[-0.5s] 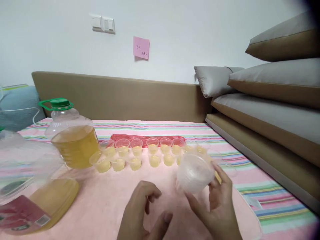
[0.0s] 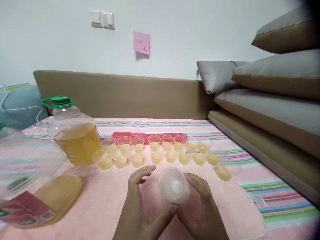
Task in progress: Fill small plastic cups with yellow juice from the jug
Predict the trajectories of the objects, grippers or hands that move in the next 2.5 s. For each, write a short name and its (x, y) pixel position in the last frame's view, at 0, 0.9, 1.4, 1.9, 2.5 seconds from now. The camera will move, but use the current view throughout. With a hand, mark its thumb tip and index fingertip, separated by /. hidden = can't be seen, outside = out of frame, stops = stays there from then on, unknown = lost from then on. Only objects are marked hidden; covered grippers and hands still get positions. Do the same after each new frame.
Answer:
stack of clear plastic cups: (175, 186) (176, 188) (202, 174) (286, 156) (254, 159)
empty clear plastic cup: hidden (166, 184) (150, 171) (165, 186) (165, 187)
left hand: (170, 200)/(150, 171) (162, 195)/(146, 172) (141, 179)/(120, 163) (162, 192)/(150, 170) (162, 196)/(153, 172)
right hand: (182, 198)/(187, 179) (185, 196)/(184, 182) (196, 184)/(209, 170) (258, 161)/outside (243, 160)/(276, 159)

